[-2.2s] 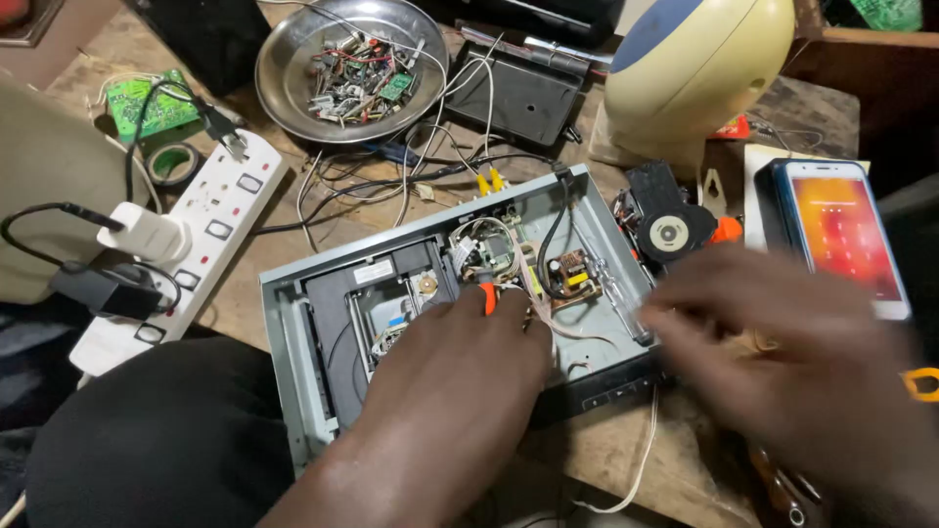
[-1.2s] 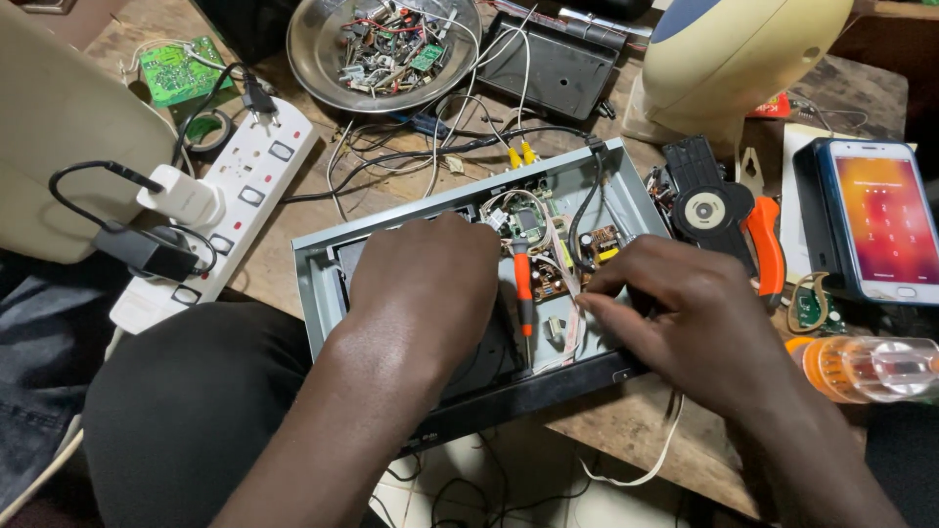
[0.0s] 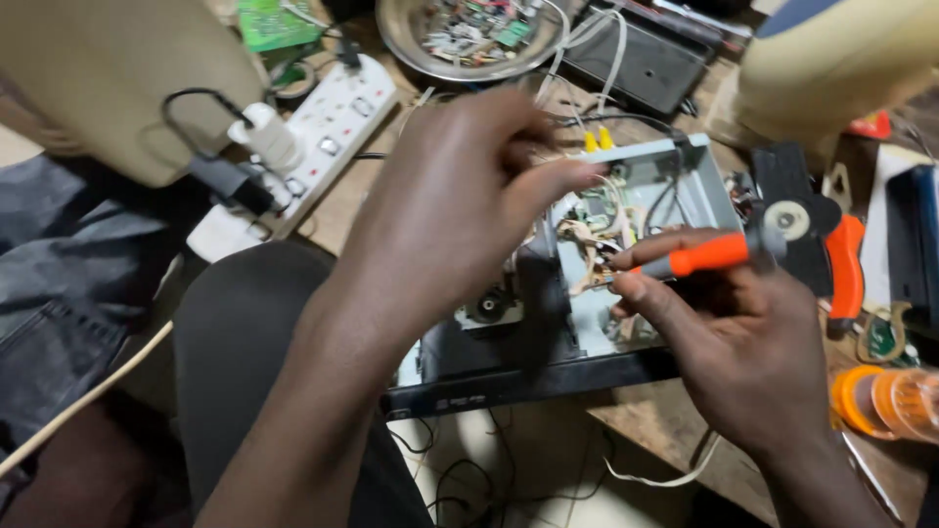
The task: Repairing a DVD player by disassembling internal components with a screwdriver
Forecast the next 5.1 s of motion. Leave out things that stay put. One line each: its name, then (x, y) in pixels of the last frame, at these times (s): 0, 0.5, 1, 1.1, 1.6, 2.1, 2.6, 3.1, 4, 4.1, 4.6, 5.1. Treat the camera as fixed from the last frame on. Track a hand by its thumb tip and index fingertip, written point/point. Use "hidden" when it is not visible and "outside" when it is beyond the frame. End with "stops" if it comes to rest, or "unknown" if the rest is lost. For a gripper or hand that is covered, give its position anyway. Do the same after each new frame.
open DVD player: (558, 286) (560, 272) (567, 268) (567, 270) (567, 268) (564, 270) (555, 270) (562, 268) stops
small orange and grey screwdriver: (690, 260) (617, 289) (605, 286) (605, 288) (607, 284) (596, 280) (619, 285) (612, 288) (611, 279) (607, 272) (608, 266) (599, 254)
left hand: (602, 167)/(568, 157) (404, 295)/(387, 259) (402, 316)/(377, 294) (402, 311)/(380, 294) (368, 329)/(384, 327) (367, 330)/(386, 330) (476, 330)/(472, 330) (503, 346)/(474, 353) (520, 335)/(492, 349) (518, 333)/(493, 358) (523, 330)/(499, 342) (524, 331)/(502, 342)
right hand: (626, 280)/(632, 267) (576, 302)/(589, 280) (567, 301)/(576, 288) (565, 301)/(574, 288) (569, 299)/(581, 271) (559, 300)/(569, 269) (591, 275)/(578, 282) (576, 283)/(570, 295) (579, 279)/(579, 271) (575, 271)/(588, 252) (577, 269)/(585, 252) (570, 256)/(575, 245)

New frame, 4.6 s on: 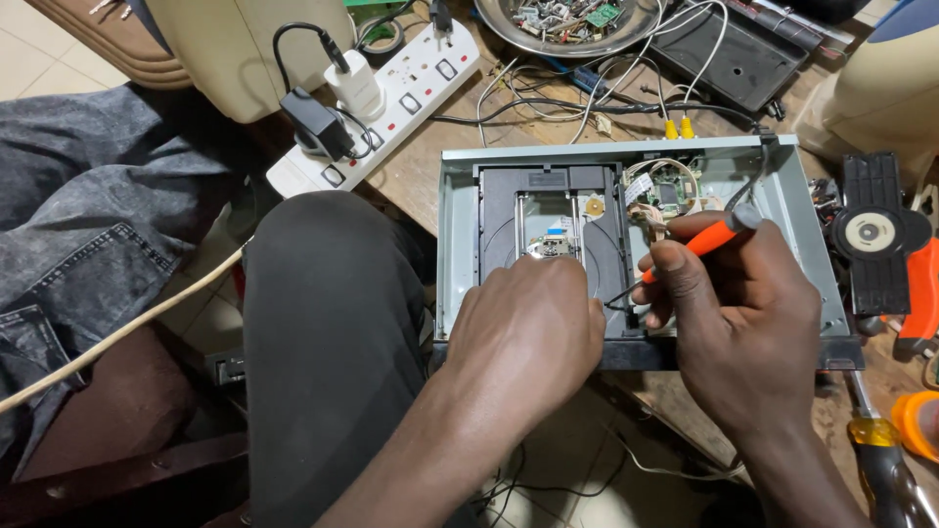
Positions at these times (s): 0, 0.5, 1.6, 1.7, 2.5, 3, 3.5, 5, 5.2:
open DVD player: (634, 252) (633, 251) (629, 248) (627, 251) (623, 256) (624, 257) (624, 257) (613, 279) (604, 280)
small orange and grey screwdriver: (695, 248) (686, 236) (781, 236) (831, 230) outside outside (928, 334) outside outside
left hand: (591, 304)/(562, 315) (591, 306)/(563, 315) (628, 332)/(588, 338) (642, 354)/(606, 331) (612, 387)/(606, 330) (741, 391)/(706, 376) outside (772, 438)/(773, 398) (742, 458)/(757, 420)
right hand: (664, 247)/(672, 232) (657, 234)/(659, 226) (741, 239)/(723, 252) (795, 229)/(774, 251) (918, 223)/(908, 257) (929, 226)/(900, 245) (861, 371)/(864, 349) outside outside

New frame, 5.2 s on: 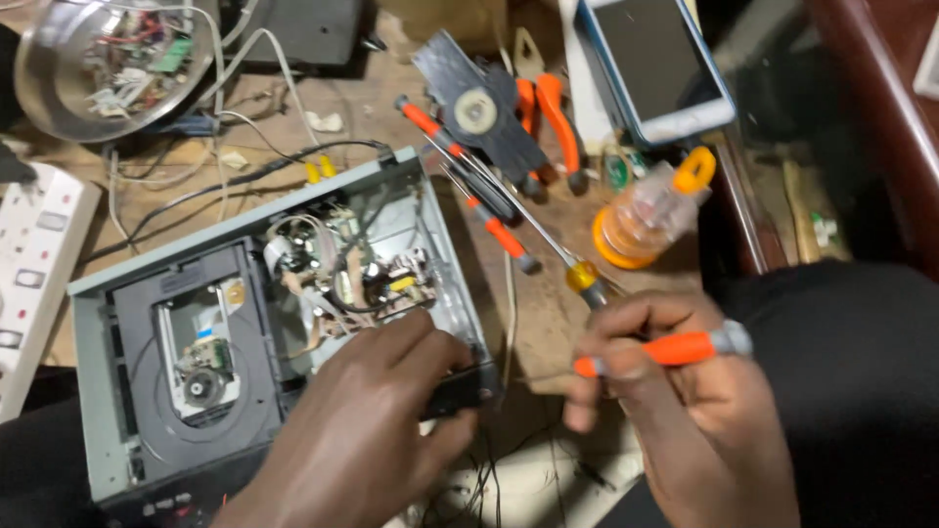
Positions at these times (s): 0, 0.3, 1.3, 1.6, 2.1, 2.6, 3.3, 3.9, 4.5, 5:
open DVD player: (279, 330) (272, 350) (266, 360) (264, 363) (241, 374) (239, 368) (240, 369) (242, 362) (258, 376) (258, 372)
small orange and grey screwdriver: (660, 353) (608, 371) (583, 386) (587, 385) (527, 312) (461, 300) (502, 310) (538, 320) (606, 435) (571, 427)
large screwdriver with amber and black handle: (582, 276) (582, 276) (582, 276) (582, 276) (582, 276) (574, 277) (532, 229) stops
left hand: (469, 414)/(461, 370) (495, 468)/(465, 395) (482, 488)/(467, 408) (482, 497)/(462, 423) (471, 475)/(448, 418) (463, 462)/(435, 416) (456, 464)/(428, 424) (460, 473)/(438, 428) (461, 519)/(450, 446) (461, 523)/(447, 448)
right hand: (616, 339)/(621, 328) (587, 368)/(636, 345) (571, 361)/(593, 384) (573, 402)/(589, 388) (505, 333)/(480, 288) (599, 340)/(602, 286) (467, 285)/(451, 252) (523, 329)/(519, 291) (631, 417)/(601, 425) (592, 417)/(574, 420)

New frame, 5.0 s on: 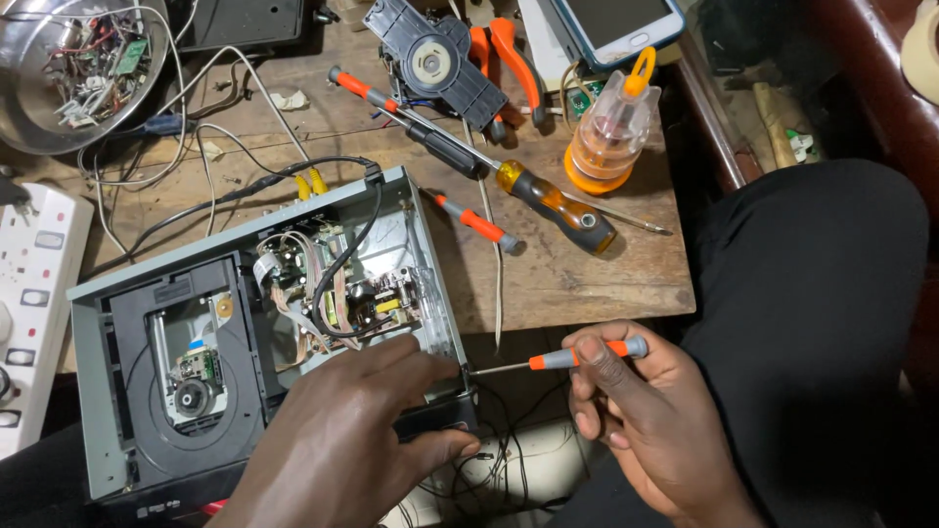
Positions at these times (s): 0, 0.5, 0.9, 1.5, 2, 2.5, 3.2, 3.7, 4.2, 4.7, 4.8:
open DVD player: (271, 340) (271, 344) (271, 340) (272, 339) (269, 340) (255, 342) (253, 344) (255, 340) (260, 344) (271, 349) (271, 349)
small orange and grey screwdriver: (569, 356) (567, 358) (572, 353) (570, 350) (572, 347) (576, 339) (574, 324) (577, 317) (578, 319) (586, 319) (587, 322)
left hand: (473, 445)/(452, 383) (473, 443)/(453, 377) (473, 444)/(453, 379) (472, 441)/(453, 380) (466, 442)/(451, 376) (465, 439)/(443, 386) (469, 432)/(452, 372) (472, 426)/(449, 365) (505, 413)/(476, 345) (490, 370)/(480, 353) (495, 377)/(485, 341)
right hand: (586, 341)/(571, 349) (579, 344)/(571, 354) (576, 335)/(568, 358) (570, 335)/(567, 350) (554, 347)/(567, 345) (554, 352)/(578, 322) (557, 339)/(582, 314) (569, 308)/(583, 311) (565, 304)/(580, 315) (570, 312)/(588, 322) (571, 332)/(584, 317)

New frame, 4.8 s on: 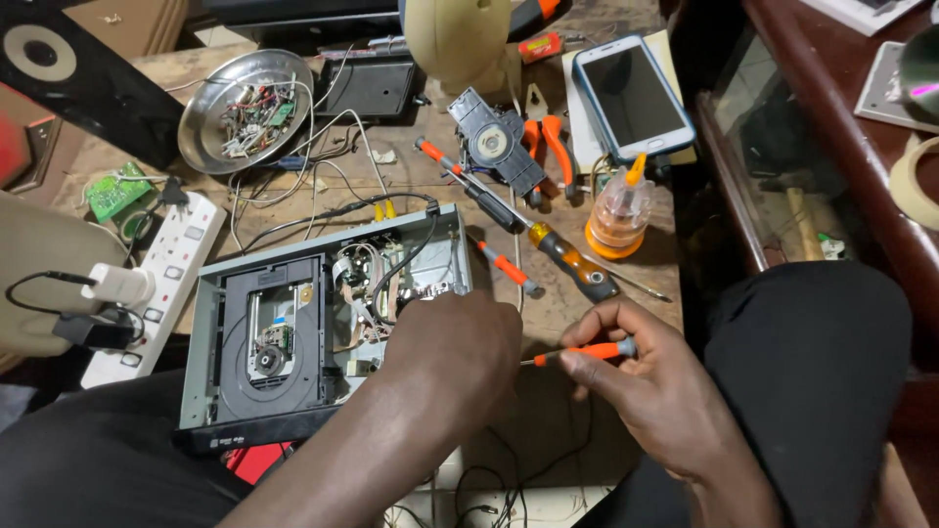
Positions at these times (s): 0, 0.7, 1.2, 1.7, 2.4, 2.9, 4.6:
open DVD player: (332, 330) (332, 330) (332, 330) (332, 330) (360, 330) hidden (385, 301)
small orange and grey screwdriver: (580, 353) (647, 320) (646, 330) (336, 498) hidden hidden hidden
white power strip with adapters: (155, 289) (155, 289) (155, 289) (155, 289) (155, 289) (145, 328) hidden
left hand: (495, 381)/(493, 355) (498, 277)/(515, 293) (408, 292)/(400, 296) (297, 476)/(344, 457) (50, 442)/(58, 389) (72, 394)/(48, 353) unknown
right hand: (563, 357)/(575, 346) (628, 316)/(648, 325) (640, 309)/(650, 326) (346, 519)/(366, 516) (458, 374)/(422, 387) unknown

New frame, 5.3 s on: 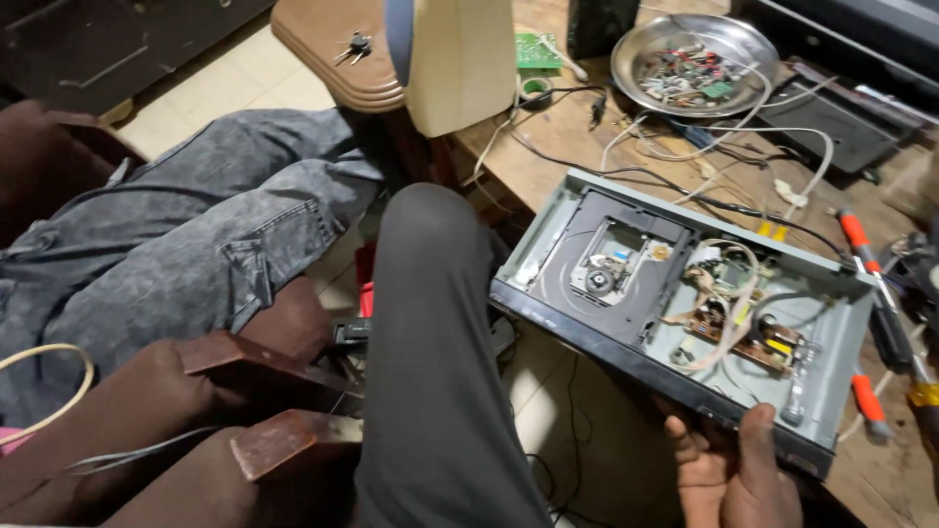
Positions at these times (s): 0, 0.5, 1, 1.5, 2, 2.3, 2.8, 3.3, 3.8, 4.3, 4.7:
open DVD player: (685, 315) (684, 312) (680, 302) (668, 300) (677, 307) (684, 312) (725, 306) (716, 306) (757, 317) (718, 311) (716, 301)
white power strip with adapters: hidden hidden hidden outside outside (56, 515) stops
left hand: (252, 409)/(282, 396) (246, 386)/(278, 389) unknown
right hand: (768, 404)/(726, 399) (759, 406)/(747, 383) (770, 406)/(707, 406) (774, 410)/(712, 383) (770, 404)/(751, 381) (789, 411)/(759, 411) (830, 436)/(821, 434) (834, 432)/(866, 429) (888, 461)/(903, 431) (825, 446)/(841, 438) (802, 493)/(783, 437)

